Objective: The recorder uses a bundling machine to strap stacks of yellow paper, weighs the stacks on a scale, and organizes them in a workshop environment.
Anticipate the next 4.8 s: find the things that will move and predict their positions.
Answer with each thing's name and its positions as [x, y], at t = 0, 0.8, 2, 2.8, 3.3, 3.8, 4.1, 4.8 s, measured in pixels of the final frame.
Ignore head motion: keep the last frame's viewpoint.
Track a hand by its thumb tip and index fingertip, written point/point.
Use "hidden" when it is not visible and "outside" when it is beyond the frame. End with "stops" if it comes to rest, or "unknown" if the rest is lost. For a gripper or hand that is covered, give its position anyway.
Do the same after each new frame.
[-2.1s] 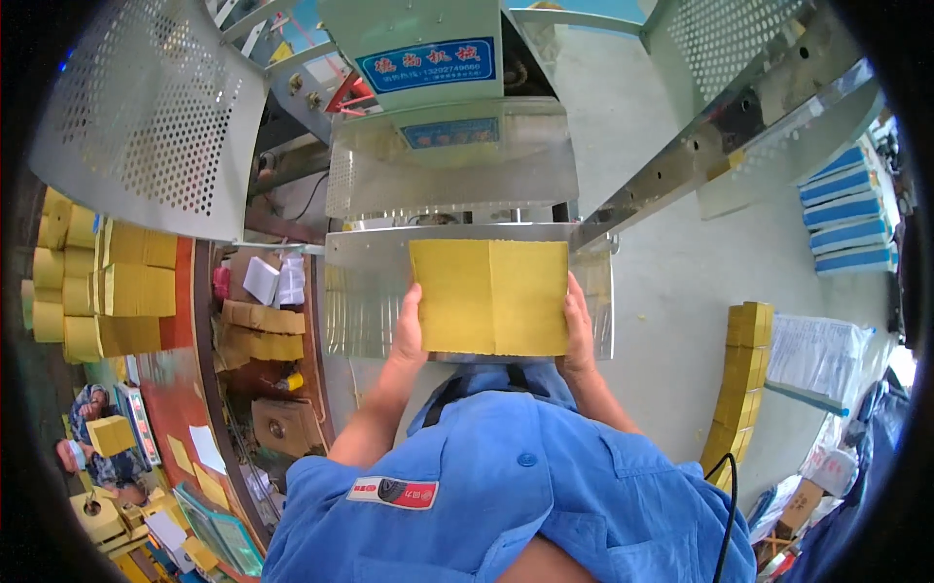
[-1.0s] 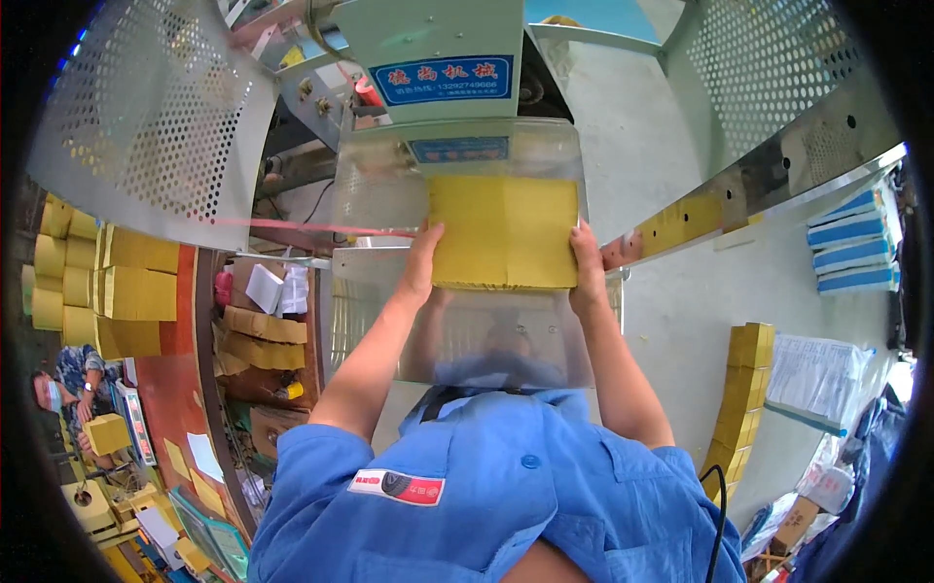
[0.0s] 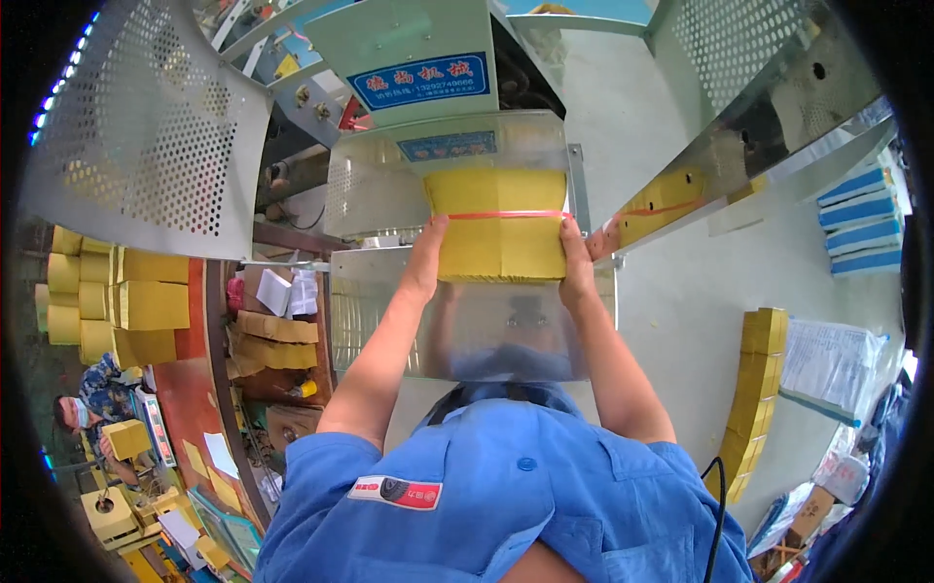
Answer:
yellow paper stack (first bundle): [499, 223] [479, 303] [678, 477] [787, 355] [783, 337] [772, 336] stops
left hand: [440, 214]/[457, 209] [377, 299]/[401, 304] [712, 437]/[702, 446] [805, 330]/[792, 322] [800, 321]/[790, 309] [786, 323]/[777, 311] [775, 322]/[775, 300] [689, 408]/[670, 396]
right hand: [573, 223]/[568, 209] [576, 309]/[575, 291] [684, 500]/[686, 483] [791, 383]/[782, 372] [781, 363]/[773, 356] [771, 364]/[766, 357] [764, 375]/[752, 377] [745, 341]/[731, 336]

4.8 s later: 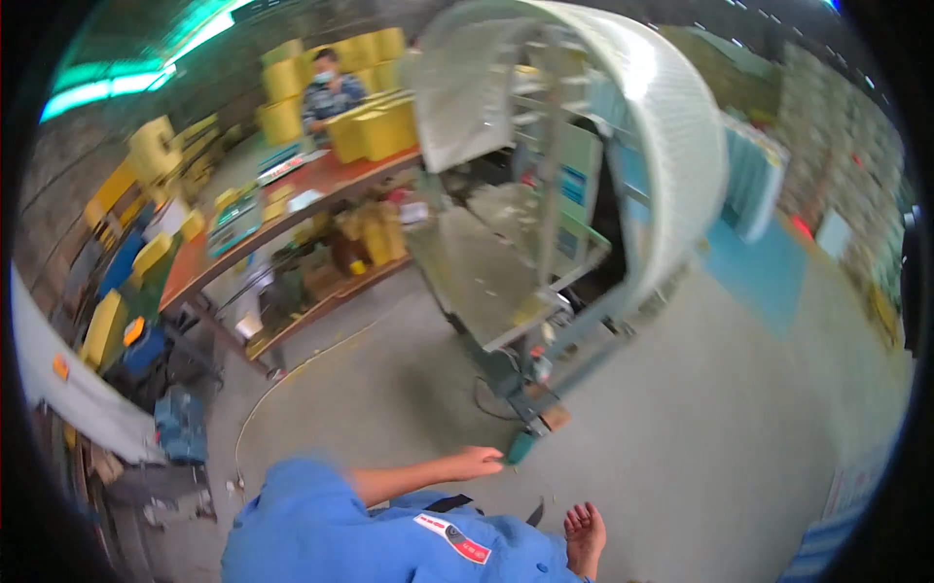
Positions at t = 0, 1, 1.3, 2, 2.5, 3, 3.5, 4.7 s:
left hand: [501, 468]/[501, 456] [337, 283]/[335, 281] [313, 219]/[310, 215] [301, 211]/[294, 204] [164, 304]/[164, 309] [142, 330]/[131, 332] [139, 341]/[135, 339] [137, 340]/[136, 341]
right hand: [598, 511]/[591, 504] [365, 248]/[357, 255] [334, 233]/[328, 241] [326, 203]/[320, 197] [317, 210]/[314, 207] [232, 247]/[230, 247] [281, 210]/[287, 211] [286, 212]/[289, 211]

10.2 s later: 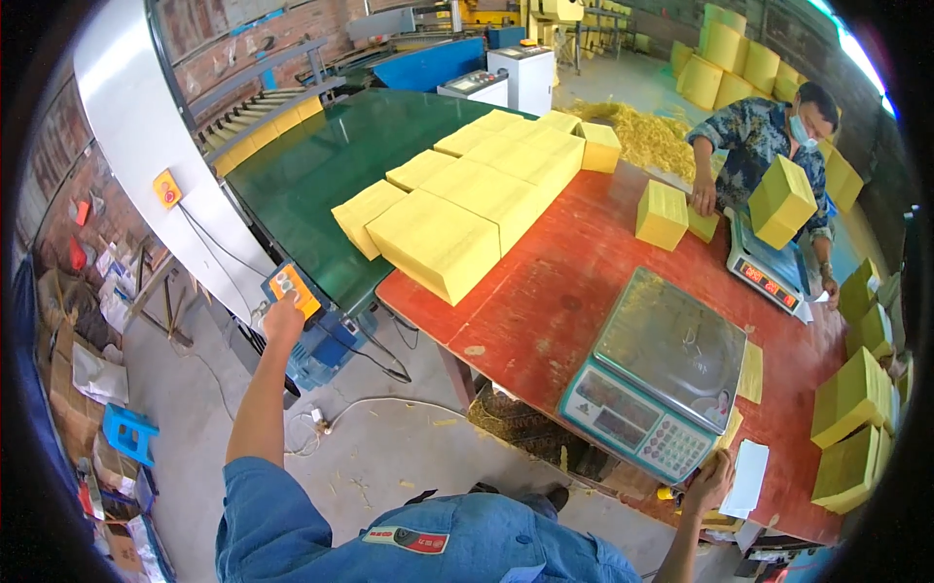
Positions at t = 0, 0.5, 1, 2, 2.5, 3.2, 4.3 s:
white paper sheet: hidden hidden hidden [746, 466] [744, 489] [749, 462] [736, 484]
small pile of white paper sheets: [744, 478] [744, 478] [744, 478] [757, 469] [766, 468] stops
left hand: [293, 309]/[294, 295] [294, 310]/[293, 296] [296, 306]/[295, 293] [729, 500]/[747, 475] [733, 490]/[732, 487] [745, 461]/[739, 460] [733, 499]/[729, 493]
right hand: [715, 464]/[722, 454] [716, 462]/[722, 454] [715, 469]/[721, 461] [740, 508]/[752, 498] [754, 517]/[758, 507] [757, 489]/[757, 475] [746, 525]/[745, 517]

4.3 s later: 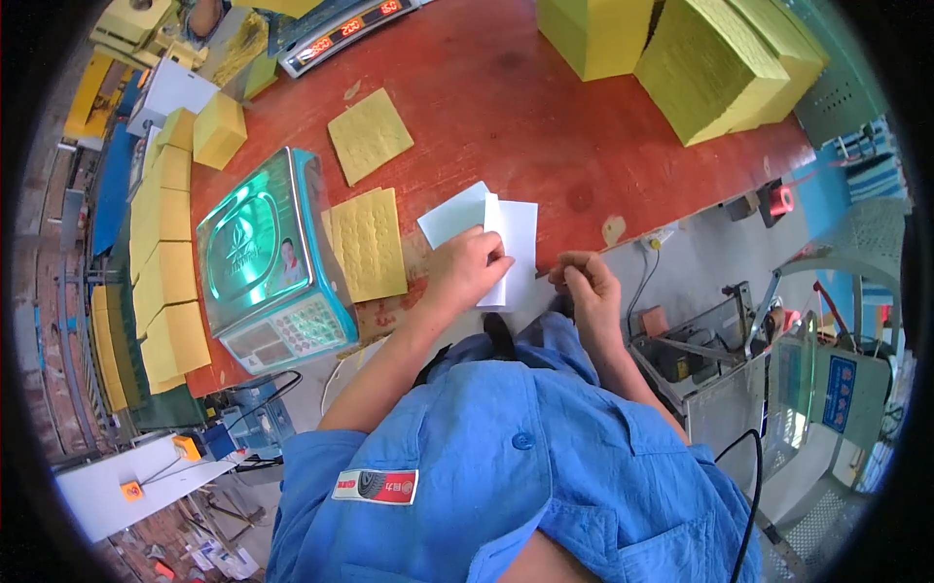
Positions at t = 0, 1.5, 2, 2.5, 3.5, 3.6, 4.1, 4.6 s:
white paper sheet: [493, 240] [435, 222] [504, 215] [649, 100] [708, 34] [706, 34] [711, 38] [711, 44]
white paper sheet: [515, 255] [394, 196] [480, 148] [659, 206] [670, 210] [668, 209] [664, 211] [662, 214]
small pile of white paper sheets: [460, 226] [482, 242] [514, 263] stops
left hand: [508, 259]/[494, 258] [429, 231]/[421, 241] [494, 242]/[499, 237] [622, 104]/[603, 11] [678, 11]/[679, 12] [678, 9]/[676, 10] [681, 13]/[679, 7] [680, 17]/[677, 13]
right hand: [569, 270]/[558, 260] [507, 246]/[502, 212] [530, 230]/[515, 226] [670, 205]/[680, 230] [674, 214]/[674, 195] [672, 213]/[673, 196] [669, 214]/[669, 204] [669, 216]/[670, 212]

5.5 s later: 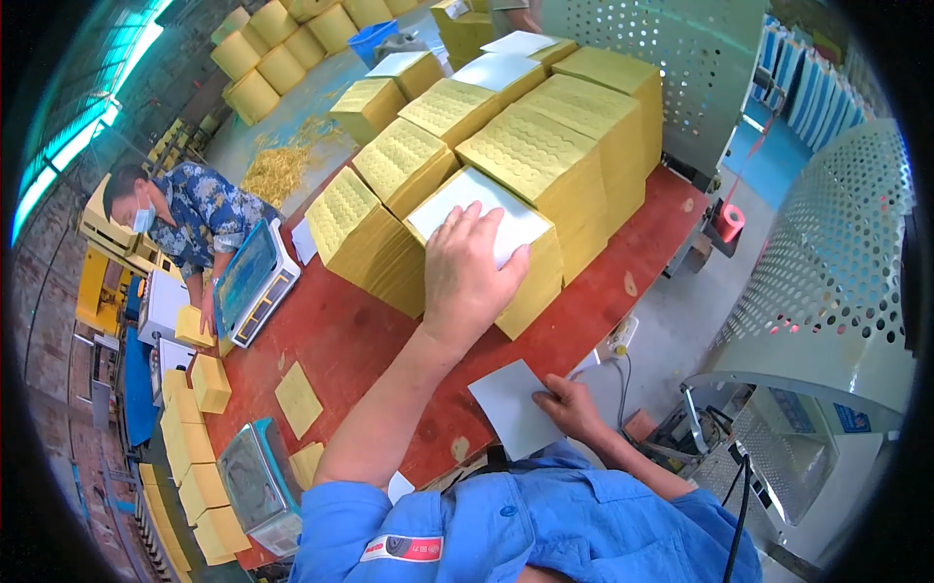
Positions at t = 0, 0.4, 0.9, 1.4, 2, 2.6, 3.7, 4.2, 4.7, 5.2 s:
yellow paper stack (second bundle): [499, 259] [503, 259] [494, 273] [459, 397] [483, 428] [704, 535] [693, 537] [703, 544] [757, 522] [757, 524]
white paper sheet: [482, 216] [501, 231] [495, 240] [449, 419] [398, 448] [712, 501] hidden hidden hidden hidden
white paper sheet: [517, 408] [578, 341] [546, 325] [534, 417] [564, 475] [724, 577] hidden hidden hidden hidden
left hand: [522, 251]/[496, 213] [486, 198]/[470, 181] [491, 231]/[479, 206] [454, 421]/[469, 383] [414, 436]/[435, 393] [684, 535]/[699, 511] [695, 519]/[692, 517] [706, 539]/[701, 516] [722, 544]/[749, 515] [727, 545]/[748, 516]
right hand: [536, 398]/[548, 397] [589, 334]/[578, 310] [566, 318]/[562, 301] [538, 422]/[531, 404] [587, 484]/[584, 464] outside/[733, 566] [722, 569]/[734, 557] [742, 567]/[743, 553] [771, 559]/[777, 549] [769, 560]/[770, 557]

